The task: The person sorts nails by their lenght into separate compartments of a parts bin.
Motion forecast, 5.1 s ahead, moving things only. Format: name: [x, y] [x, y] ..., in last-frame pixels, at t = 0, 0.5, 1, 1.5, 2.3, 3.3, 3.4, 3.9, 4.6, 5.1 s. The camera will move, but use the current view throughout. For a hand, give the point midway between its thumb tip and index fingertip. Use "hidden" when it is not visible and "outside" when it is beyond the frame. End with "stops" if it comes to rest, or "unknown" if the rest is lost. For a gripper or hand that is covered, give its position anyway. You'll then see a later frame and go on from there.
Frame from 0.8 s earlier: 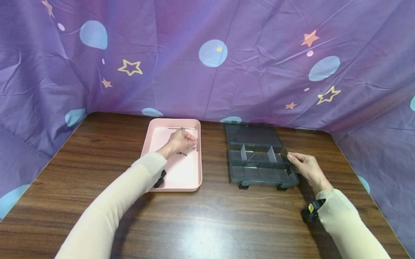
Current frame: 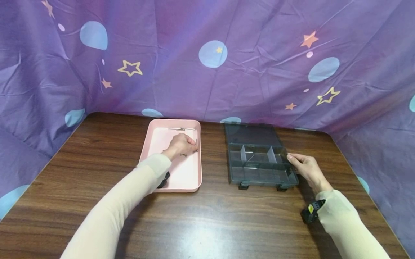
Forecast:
long silver nail: [196, 145] [196, 145] [196, 144] [196, 143] [196, 142] [195, 140] [195, 139] [197, 137] [204, 132] [213, 133]
left hand: [203, 147] [203, 147] [202, 148] [200, 147] [200, 146] [199, 145] [199, 145] [201, 140] [209, 136] [217, 137]

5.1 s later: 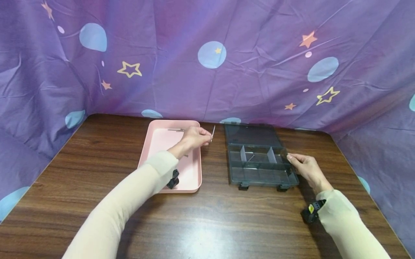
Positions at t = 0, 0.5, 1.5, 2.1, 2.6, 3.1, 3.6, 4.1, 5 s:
long silver nail: [213, 133] [232, 134] [248, 142] [253, 146] [255, 157] stops
left hand: [216, 138] [235, 140] [250, 146] [256, 150] [256, 152] [255, 152] [249, 148] [235, 141] [206, 133]

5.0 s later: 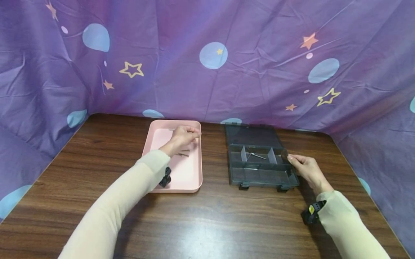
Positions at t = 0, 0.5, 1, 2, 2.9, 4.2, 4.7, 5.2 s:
left hand: [206, 134] [198, 133] [189, 130] [181, 129] [178, 131] stops

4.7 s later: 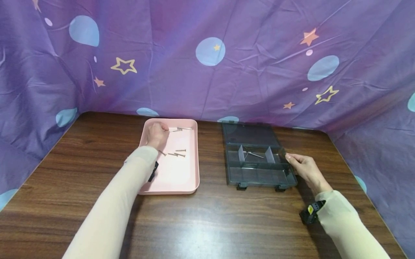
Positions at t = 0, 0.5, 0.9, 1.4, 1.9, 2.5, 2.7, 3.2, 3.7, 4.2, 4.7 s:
long silver nail: [174, 131] [175, 130] [176, 131] [176, 130] [176, 131] [175, 129] [175, 129] [175, 129] [176, 127] [181, 124] [187, 124]
left hand: [173, 131] [173, 132] [173, 132] [174, 133] [174, 135] [173, 136] [172, 135] [173, 134] [174, 133] [182, 132] [190, 127]

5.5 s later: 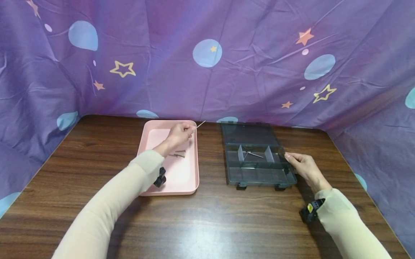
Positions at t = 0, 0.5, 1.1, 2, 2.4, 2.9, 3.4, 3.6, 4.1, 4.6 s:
long silver nail: [200, 125] [210, 126] [220, 128] [235, 134] [242, 138] [246, 139] [254, 140] [257, 143] [259, 149] [257, 152]
left hand: [201, 129] [210, 130] [220, 132] [235, 138] [241, 141] [245, 142] [252, 142] [255, 144] [257, 149] [258, 151]

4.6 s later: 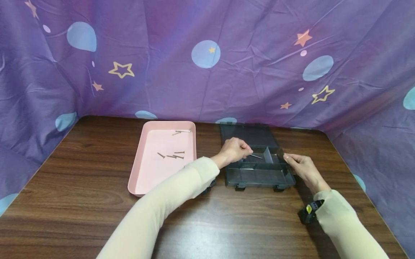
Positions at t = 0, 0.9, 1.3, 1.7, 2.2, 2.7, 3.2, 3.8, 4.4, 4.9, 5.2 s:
left hand: [256, 152] [249, 144] [236, 139] [222, 136] [207, 133] [201, 132] [197, 131] [193, 130] [188, 130] [185, 129] [185, 130]

